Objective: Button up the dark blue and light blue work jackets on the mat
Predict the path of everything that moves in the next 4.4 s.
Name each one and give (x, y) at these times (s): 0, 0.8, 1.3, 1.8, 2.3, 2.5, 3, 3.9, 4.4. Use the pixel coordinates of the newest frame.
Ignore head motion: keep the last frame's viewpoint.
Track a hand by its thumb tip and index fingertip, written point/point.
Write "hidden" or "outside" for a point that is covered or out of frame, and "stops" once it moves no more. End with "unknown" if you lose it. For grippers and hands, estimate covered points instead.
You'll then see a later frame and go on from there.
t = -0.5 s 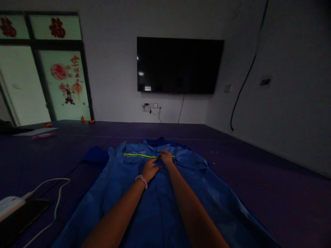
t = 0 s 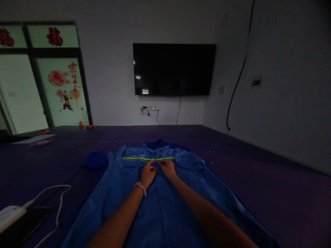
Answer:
left hand: (156, 170)/(156, 161) (155, 171)/(157, 162) (155, 171)/(156, 162) (155, 170)/(156, 164) (154, 170)/(157, 164) (155, 170)/(158, 164) (156, 173)/(156, 174) (154, 174)/(156, 177) (157, 175)/(157, 177)
right hand: (159, 164)/(157, 163) (159, 174)/(158, 175) (158, 173)/(158, 174) (159, 172)/(159, 175) stops

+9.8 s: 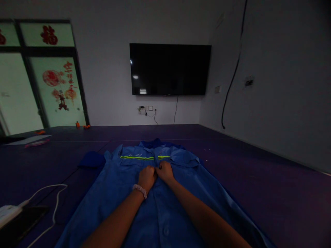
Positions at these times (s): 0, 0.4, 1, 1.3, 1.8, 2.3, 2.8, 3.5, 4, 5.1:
left hand: (155, 173)/(153, 174) (154, 172)/(153, 173) (155, 173)/(154, 174) (155, 172)/(154, 173) (155, 170)/(153, 176) (159, 179)/(152, 186) (159, 189)/(154, 194) stops
right hand: (158, 169)/(160, 172) (158, 168)/(160, 172) (158, 168)/(159, 172) (158, 167)/(159, 172) (157, 163)/(158, 170) (160, 166)/(157, 173) (160, 185)/(158, 190) (159, 194)/(160, 196) (159, 197)/(161, 198) (159, 194)/(160, 197)

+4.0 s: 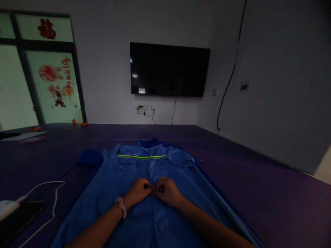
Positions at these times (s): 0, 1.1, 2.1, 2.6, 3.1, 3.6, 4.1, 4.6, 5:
left hand: (152, 188)/(150, 193) (153, 186)/(148, 191) (152, 192)/(153, 193) (153, 195)/(152, 194) (154, 194)/(153, 195) (154, 194)/(152, 196) (154, 193)/(152, 198) stops
right hand: (154, 194)/(156, 194) (155, 191)/(156, 194) (158, 190)/(156, 195) stops

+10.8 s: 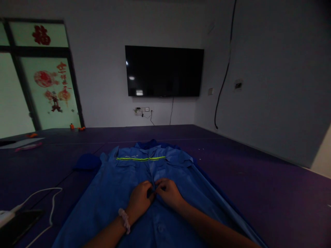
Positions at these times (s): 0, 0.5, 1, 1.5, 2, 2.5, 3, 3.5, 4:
right hand: (158, 190)/(154, 194) (158, 191)/(153, 195) (158, 191)/(153, 195) (159, 191)/(154, 195) (159, 189)/(157, 194) (160, 197)/(150, 194) (155, 196)/(152, 194) stops

